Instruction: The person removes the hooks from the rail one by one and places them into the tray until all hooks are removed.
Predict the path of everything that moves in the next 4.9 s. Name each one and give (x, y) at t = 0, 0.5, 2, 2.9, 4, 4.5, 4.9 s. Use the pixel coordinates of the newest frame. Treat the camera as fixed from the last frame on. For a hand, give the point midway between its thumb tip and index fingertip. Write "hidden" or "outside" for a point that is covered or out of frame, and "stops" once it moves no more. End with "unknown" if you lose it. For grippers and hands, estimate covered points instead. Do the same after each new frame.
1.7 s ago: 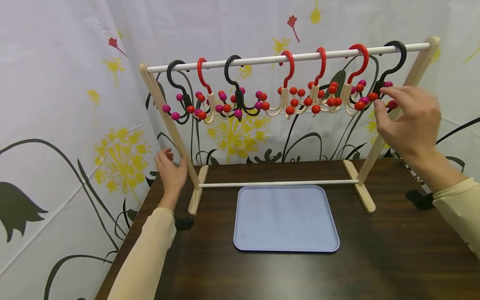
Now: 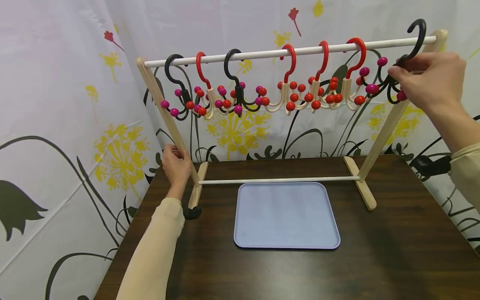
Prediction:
black hook with pink balls: (396, 70) (410, 72) (317, 189) stops
right hand: (385, 67) (396, 68) (306, 185) (305, 186) (354, 107) (345, 82) (335, 85)

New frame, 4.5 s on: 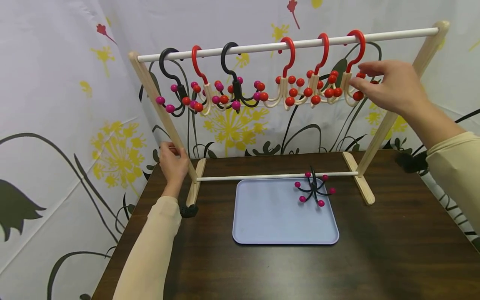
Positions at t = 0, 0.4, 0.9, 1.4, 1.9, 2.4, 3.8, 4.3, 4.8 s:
red and cream hook: (347, 77) (345, 78) (348, 77) (358, 68) (383, 65) (387, 95) (331, 210) (326, 209) (326, 208)
right hand: (345, 76) (335, 79) (338, 78) (350, 67) (375, 62) (373, 96) (320, 208) (315, 207) (315, 204)

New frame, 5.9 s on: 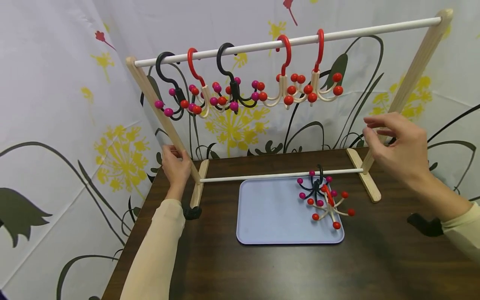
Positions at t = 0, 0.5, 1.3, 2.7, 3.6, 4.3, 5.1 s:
red and cream hook: (315, 77) (315, 77) (317, 77) (369, 77) (324, 207) (317, 217) (313, 221)
right hand: (354, 126) (325, 82) (303, 80) (353, 81) (312, 208) (306, 218) (300, 218)

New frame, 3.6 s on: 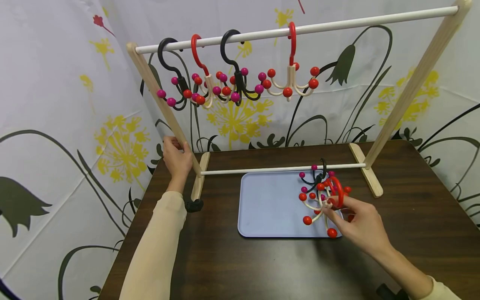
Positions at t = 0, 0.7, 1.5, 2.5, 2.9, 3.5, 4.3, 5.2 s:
red and cream hook: (328, 206) (320, 215) stops
red and cream hook: (291, 72) (291, 72) (291, 72) (291, 72) (291, 72) (291, 72) (292, 70) (319, 89)
right hand: (315, 206) (309, 216) (302, 215) (316, 203) (317, 151) (290, 76) (277, 66) (304, 89)

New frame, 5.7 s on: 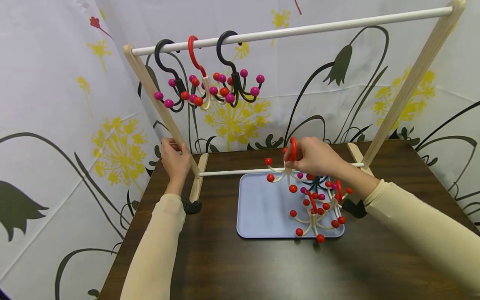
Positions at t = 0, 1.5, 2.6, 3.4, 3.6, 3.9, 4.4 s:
red and cream hook: (289, 166) (285, 191) (290, 192) (295, 200) stops
right hand: (277, 165) (273, 187) (278, 190) (284, 199) (286, 197) (289, 189) (269, 116)

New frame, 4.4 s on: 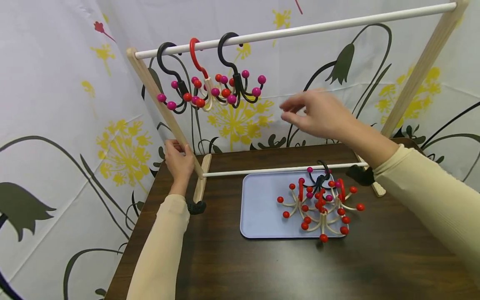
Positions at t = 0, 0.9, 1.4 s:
black hook with pink balls: (238, 79) (239, 80) (257, 64)
right hand: (271, 116) (228, 80) (244, 66)

